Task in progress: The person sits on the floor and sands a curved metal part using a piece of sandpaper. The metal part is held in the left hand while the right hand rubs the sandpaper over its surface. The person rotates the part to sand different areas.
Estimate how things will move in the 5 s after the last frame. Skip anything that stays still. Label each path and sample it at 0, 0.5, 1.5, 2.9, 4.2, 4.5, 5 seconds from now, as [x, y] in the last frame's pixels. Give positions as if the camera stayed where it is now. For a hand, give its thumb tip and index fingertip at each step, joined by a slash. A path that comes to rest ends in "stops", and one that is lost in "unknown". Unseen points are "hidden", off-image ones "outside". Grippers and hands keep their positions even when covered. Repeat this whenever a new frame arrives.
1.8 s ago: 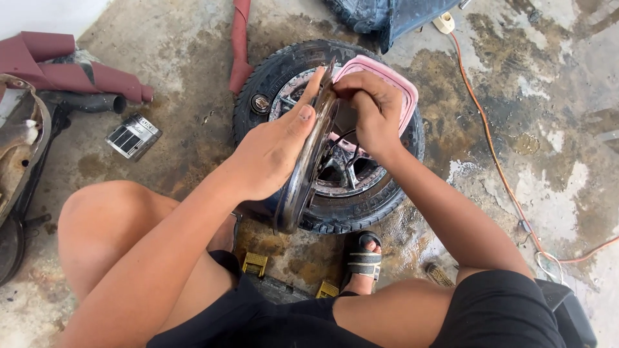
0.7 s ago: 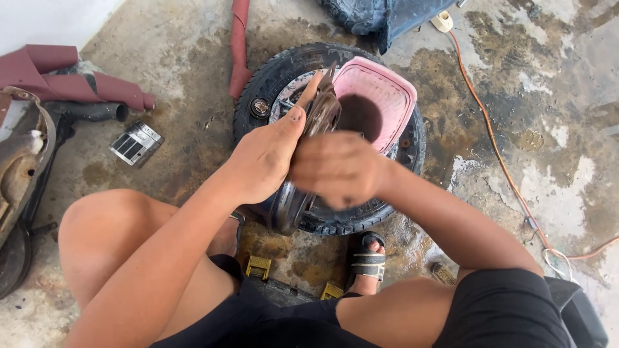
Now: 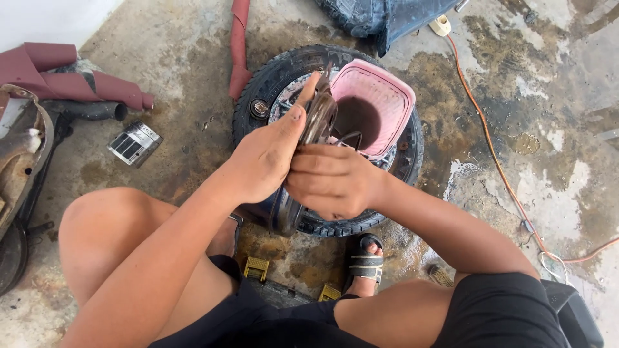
dark curved metal fuel tank: [288, 179] [292, 177] [292, 167] [289, 176] [276, 154] stops
red-backed folded sandpaper: [329, 95] [335, 95] [337, 108] [329, 146] [306, 114] stops
left hand: [307, 111]/[319, 69] [304, 116]/[316, 72] [285, 148]/[308, 83] [305, 130]/[310, 74] [280, 100]/[292, 64] [278, 102]/[289, 65] [283, 105]/[295, 66]
right hand: [312, 192]/[287, 198] [354, 108]/[329, 92] [352, 114]/[334, 108] [321, 161]/[318, 127] [345, 128]/[335, 108] [364, 113]/[359, 99] [366, 112]/[354, 108]

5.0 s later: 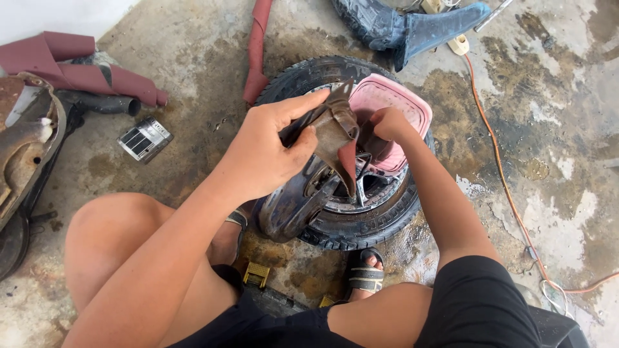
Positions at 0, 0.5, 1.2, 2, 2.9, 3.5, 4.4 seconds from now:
red-backed folded sandpaper: [336, 143] [333, 142] [333, 147] [335, 135] [327, 139] [325, 137] [321, 141]
dark wet sandpaper piece: [371, 135] [368, 135] [366, 148] [336, 70] [368, 151] [366, 67] [367, 152]
left hand: [313, 129]/[327, 90] [310, 129]/[323, 90] [312, 135]/[327, 93] [313, 117]/[329, 84] [305, 118]/[325, 90] [300, 115]/[322, 91] [298, 118]/[318, 91]
right hand: [383, 129]/[370, 124] [379, 122]/[362, 116] [363, 140]/[365, 137] [359, 48]/[330, 40] [368, 142]/[361, 149] [384, 50]/[365, 44] [372, 144]/[369, 143]

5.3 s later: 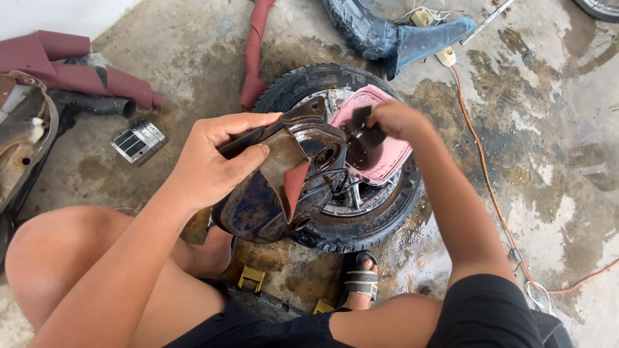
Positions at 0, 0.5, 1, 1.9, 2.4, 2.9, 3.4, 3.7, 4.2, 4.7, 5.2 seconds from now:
dark curved metal fuel tank: [279, 179] [270, 190] [278, 181] [292, 180] [291, 177] [274, 182] [275, 182] [281, 180] [275, 169] [301, 175] [316, 191]
red-backed folded sandpaper: [285, 169] [292, 167] [302, 155] [330, 122] [384, 111] [364, 151] [358, 155] [357, 139] [391, 142] [391, 149] [391, 138]
dark wet sandpaper piece: [365, 130] [292, 93] [382, 86] hidden hidden hidden hidden hidden hidden hidden hidden
left hand: [265, 145]/[282, 120] [267, 144]/[284, 117] [287, 134]/[297, 107] [308, 96]/[338, 90] [291, 124]/[317, 114] [269, 147]/[280, 117] [270, 140]/[266, 129] [304, 135]/[304, 102] [320, 107]/[325, 89] [359, 95]/[360, 95] [390, 117]/[392, 118]
right hand: [371, 122]/[371, 129] [311, 62]/[289, 70] [407, 82]/[386, 79] [330, 147]/[328, 116] [374, 118]/[366, 106] [348, 151]/[337, 143] [346, 153]/[332, 136] [355, 134]/[336, 122] [384, 145]/[387, 139] [388, 148]/[385, 136] [381, 167]/[377, 153]

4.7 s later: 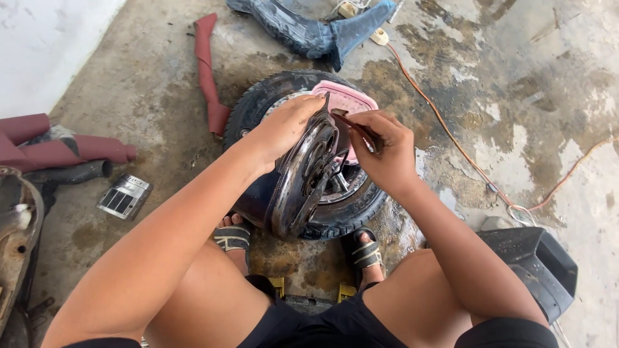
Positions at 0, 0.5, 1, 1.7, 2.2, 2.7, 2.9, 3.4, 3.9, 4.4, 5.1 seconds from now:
dark curved metal fuel tank: [290, 174] [307, 182] [297, 179] [301, 177] [301, 176] [303, 176] [303, 174] [302, 176] [304, 178] [306, 175] [303, 180]
red-backed folded sandpaper: [355, 130] [353, 121] [335, 126] [337, 128] [326, 142] [338, 125] [327, 143] [338, 117] [347, 109] [342, 121] [341, 117]
left hand: [317, 95]/[317, 95] [346, 105]/[348, 105] [335, 77]/[350, 93] [340, 66]/[351, 86] [337, 64]/[347, 83] [332, 66]/[339, 65] [333, 63]/[343, 77] [327, 66]/[332, 62] [332, 68]/[345, 86] [334, 66]/[337, 69] [335, 73]/[334, 64]
right hand: [353, 130]/[348, 121] [352, 145]/[346, 136] [335, 161]/[323, 154] [344, 160]/[326, 157] [339, 164]/[316, 164] [354, 148]/[330, 146] [348, 158]/[317, 166] [351, 148]/[334, 136] [351, 143]/[333, 128] [351, 157]/[332, 143] [345, 159]/[333, 142]

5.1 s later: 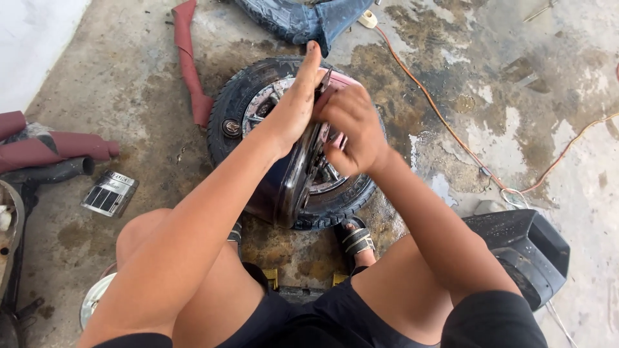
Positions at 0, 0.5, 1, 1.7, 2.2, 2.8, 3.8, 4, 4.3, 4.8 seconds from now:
red-backed folded sandpaper: [323, 101] [319, 114] [313, 132] [314, 120] [321, 106] [310, 128] [325, 90] [321, 87] [332, 88] [316, 93]
left hand: [312, 51]/[316, 44] [312, 51]/[320, 46] [309, 54]/[312, 38] [304, 51]/[313, 39] [310, 49]/[323, 44] [313, 51]/[322, 49] [302, 47]/[309, 33] [299, 46]/[322, 53] [301, 47]/[325, 51] [301, 45]/[315, 49]
right hand: [328, 145]/[317, 128] [326, 158]/[311, 142] [323, 172]/[302, 155] [321, 154]/[307, 147] [324, 146]/[313, 137] [316, 158]/[303, 148] [337, 124]/[322, 107] [342, 121]/[320, 99] [346, 117]/[329, 94] [338, 128]/[312, 116]

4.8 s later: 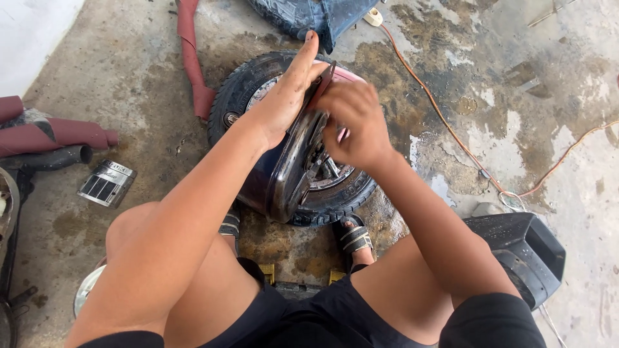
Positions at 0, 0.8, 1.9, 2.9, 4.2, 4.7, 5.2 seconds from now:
red-backed folded sandpaper: [321, 91] [317, 107] [310, 117] [326, 100] [320, 95] [319, 91] [318, 89]
left hand: [309, 41]/[320, 47] [311, 43]/[324, 44] [310, 46]/[322, 41] [313, 50]/[325, 39] [315, 48]/[325, 34] [309, 43]/[323, 42] [309, 41]/[322, 46]
right hand: [341, 126]/[316, 114] [337, 125]/[310, 111] [328, 139]/[301, 128] [333, 108]/[322, 104] [336, 113]/[316, 112] [327, 110]/[313, 108] [322, 103]/[314, 103]

